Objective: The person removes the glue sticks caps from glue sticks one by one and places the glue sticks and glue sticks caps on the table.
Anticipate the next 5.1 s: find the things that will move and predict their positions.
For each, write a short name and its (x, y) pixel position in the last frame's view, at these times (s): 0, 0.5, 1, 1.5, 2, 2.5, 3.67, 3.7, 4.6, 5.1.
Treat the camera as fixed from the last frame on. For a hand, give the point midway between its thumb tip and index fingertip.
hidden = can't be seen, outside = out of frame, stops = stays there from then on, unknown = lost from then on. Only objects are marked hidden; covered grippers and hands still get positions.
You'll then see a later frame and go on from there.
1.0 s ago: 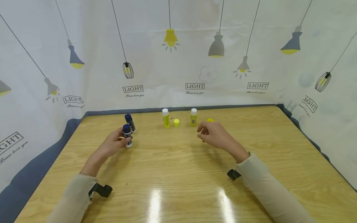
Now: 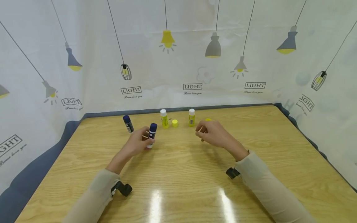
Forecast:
dark blue glue stick: (151, 137) (169, 138) (182, 141) (188, 142) stops
dark blue glue stick cap: (153, 127) (173, 129) (188, 133) (195, 135) stops
left hand: (156, 134) (173, 136) (186, 140) (192, 141) (191, 143) stops
right hand: (195, 132) (193, 132) (190, 131) (191, 134) (193, 138) stops

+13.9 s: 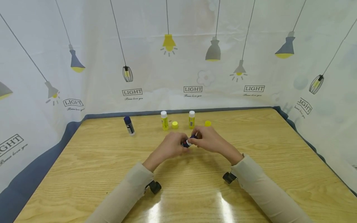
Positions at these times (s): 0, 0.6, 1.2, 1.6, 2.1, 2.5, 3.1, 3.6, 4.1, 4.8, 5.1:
dark blue glue stick: (186, 144) (186, 142) (185, 142) (186, 142) (186, 142) (186, 141) (186, 140) (188, 140) (194, 133) (194, 130) (194, 130)
dark blue glue stick cap: (194, 137) (194, 136) (193, 136) (195, 136) (194, 134) (196, 134) (195, 133) (205, 126) (214, 121) (213, 120) (211, 121)
left hand: (190, 146) (190, 145) (190, 145) (190, 144) (191, 144) (191, 142) (191, 142) (192, 139) (198, 129) (198, 129) (196, 131)
right hand: (190, 138) (190, 139) (189, 137) (189, 136) (190, 136) (190, 135) (192, 134) (201, 128) (210, 122) stops

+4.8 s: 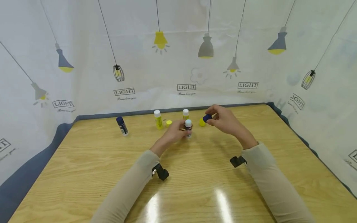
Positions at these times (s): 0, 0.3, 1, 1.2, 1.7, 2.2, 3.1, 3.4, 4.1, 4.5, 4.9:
dark blue glue stick cap: (207, 118) (205, 119) (208, 122) (207, 124) (205, 126) (205, 128) (205, 130) stops
left hand: (192, 128) (190, 130) (171, 135) (164, 135) (149, 126) (133, 116) (121, 120) (124, 122) (127, 124) stops
right hand: (206, 118) (203, 118) (206, 121) (205, 123) (204, 125) (203, 126) (203, 129) (203, 127) (202, 121) stops

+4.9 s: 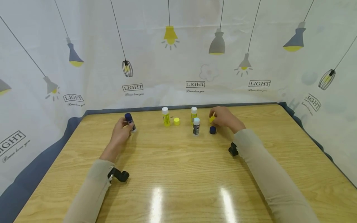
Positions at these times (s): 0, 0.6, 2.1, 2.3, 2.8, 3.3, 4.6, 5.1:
dark blue glue stick: (131, 122) (130, 123) (154, 129) (159, 132) (171, 139) (184, 144) (189, 153) (190, 152)
left hand: (135, 120) (136, 122) (159, 126) (164, 130) (176, 136) (186, 143) (193, 151) (194, 150)
right hand: (210, 119) (210, 118) (218, 120) (216, 121) (206, 127) (203, 133) (192, 145) (195, 147)

